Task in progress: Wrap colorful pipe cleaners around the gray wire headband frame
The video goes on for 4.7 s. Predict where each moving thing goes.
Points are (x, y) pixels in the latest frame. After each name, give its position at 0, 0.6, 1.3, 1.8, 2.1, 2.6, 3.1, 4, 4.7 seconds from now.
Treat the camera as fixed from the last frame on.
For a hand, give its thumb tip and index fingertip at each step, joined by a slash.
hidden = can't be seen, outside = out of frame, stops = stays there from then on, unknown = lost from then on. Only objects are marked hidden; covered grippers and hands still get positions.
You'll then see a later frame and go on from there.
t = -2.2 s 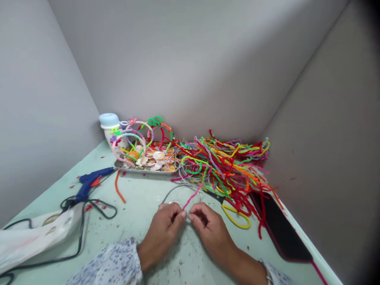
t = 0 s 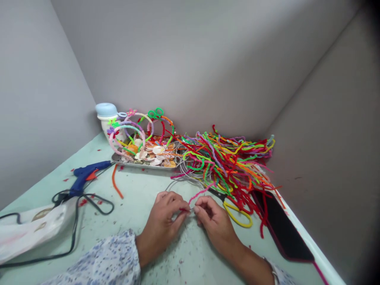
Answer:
pink pipe cleaner: (197, 195) (196, 195) (198, 197) (202, 196) (202, 195) (200, 195) (191, 215) (196, 224) (195, 224)
left hand: (186, 211)/(190, 211) (188, 210)/(191, 206) (190, 210)/(190, 208) (189, 210)/(189, 213) (189, 211)/(189, 215) (188, 209)/(190, 215) (185, 206)/(187, 211) (188, 208)/(188, 218) (187, 207)/(186, 219)
right hand: (196, 207)/(195, 209) (196, 205)/(195, 209) (196, 206)/(196, 209) (196, 207)/(195, 211) (195, 208)/(195, 211) (197, 208)/(196, 206) (197, 213)/(196, 200) (199, 205)/(197, 201) (198, 206)/(198, 206)

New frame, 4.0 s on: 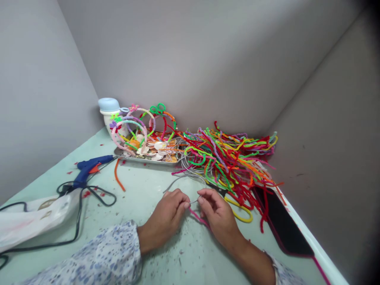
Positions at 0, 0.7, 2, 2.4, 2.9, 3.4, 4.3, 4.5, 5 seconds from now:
pink pipe cleaner: (197, 216) (196, 216) (204, 218) (201, 205) (197, 196) (198, 197) (195, 192) stops

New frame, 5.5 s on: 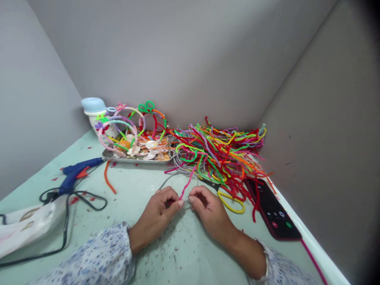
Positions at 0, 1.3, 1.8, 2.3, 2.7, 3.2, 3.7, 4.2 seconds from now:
left hand: (183, 201)/(179, 209) (182, 197)/(176, 210) (182, 198)/(174, 211) (177, 196)/(179, 196) (180, 203)/(183, 201) stops

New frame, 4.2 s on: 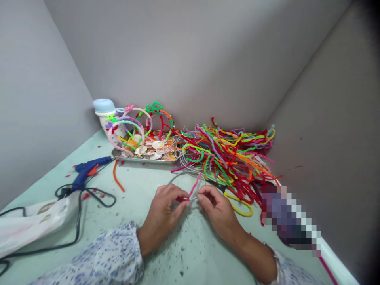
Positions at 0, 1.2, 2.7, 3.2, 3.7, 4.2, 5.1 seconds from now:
pink pipe cleaner: (193, 189) (191, 200) (201, 225) (201, 221) (202, 218) (201, 210) (184, 186)
left hand: (188, 201)/(190, 199) (189, 202)/(190, 202) (188, 200)/(188, 209) (189, 207)/(189, 208) (188, 204)/(187, 206) (188, 202)/(187, 205) (189, 202)/(184, 209)

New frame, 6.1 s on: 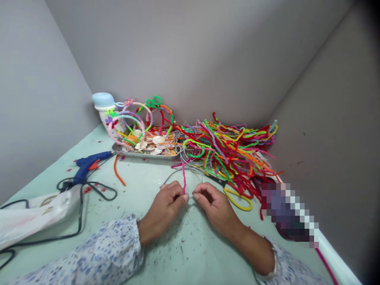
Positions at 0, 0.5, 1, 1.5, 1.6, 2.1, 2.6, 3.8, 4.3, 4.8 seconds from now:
pink pipe cleaner: (185, 180) (186, 180) (189, 179) (189, 179) (189, 179) (190, 178) (191, 184) (194, 199) (193, 200) (195, 218)
left hand: (188, 194)/(181, 205) (188, 196)/(184, 202) (188, 197)/(187, 196) (189, 196)/(188, 196) (189, 196)/(189, 194) (188, 196)/(191, 191) (188, 195)/(191, 194) (188, 196)/(189, 200) (187, 193)/(189, 200) (188, 193)/(187, 204)
right hand: (196, 195)/(195, 195) (197, 192)/(196, 193) (199, 190)/(198, 190) (198, 189)/(197, 186) (198, 189)/(198, 186) (198, 191)/(198, 190) stops

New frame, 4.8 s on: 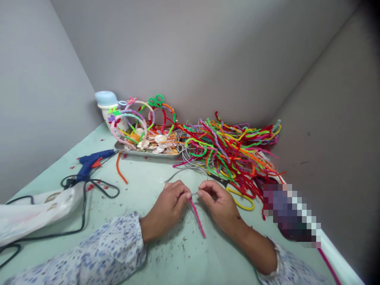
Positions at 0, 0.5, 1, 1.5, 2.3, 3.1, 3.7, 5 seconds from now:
pink pipe cleaner: (197, 216) (197, 208) (200, 209) (202, 207) (193, 185) (190, 180) (193, 179) (194, 183)
left hand: (190, 192)/(189, 202) (188, 199)/(191, 200) (188, 195)/(191, 197) (190, 195)/(191, 196) (191, 195)/(188, 200) (191, 194)/(185, 204) (191, 196)/(188, 198) (191, 195)/(193, 191)

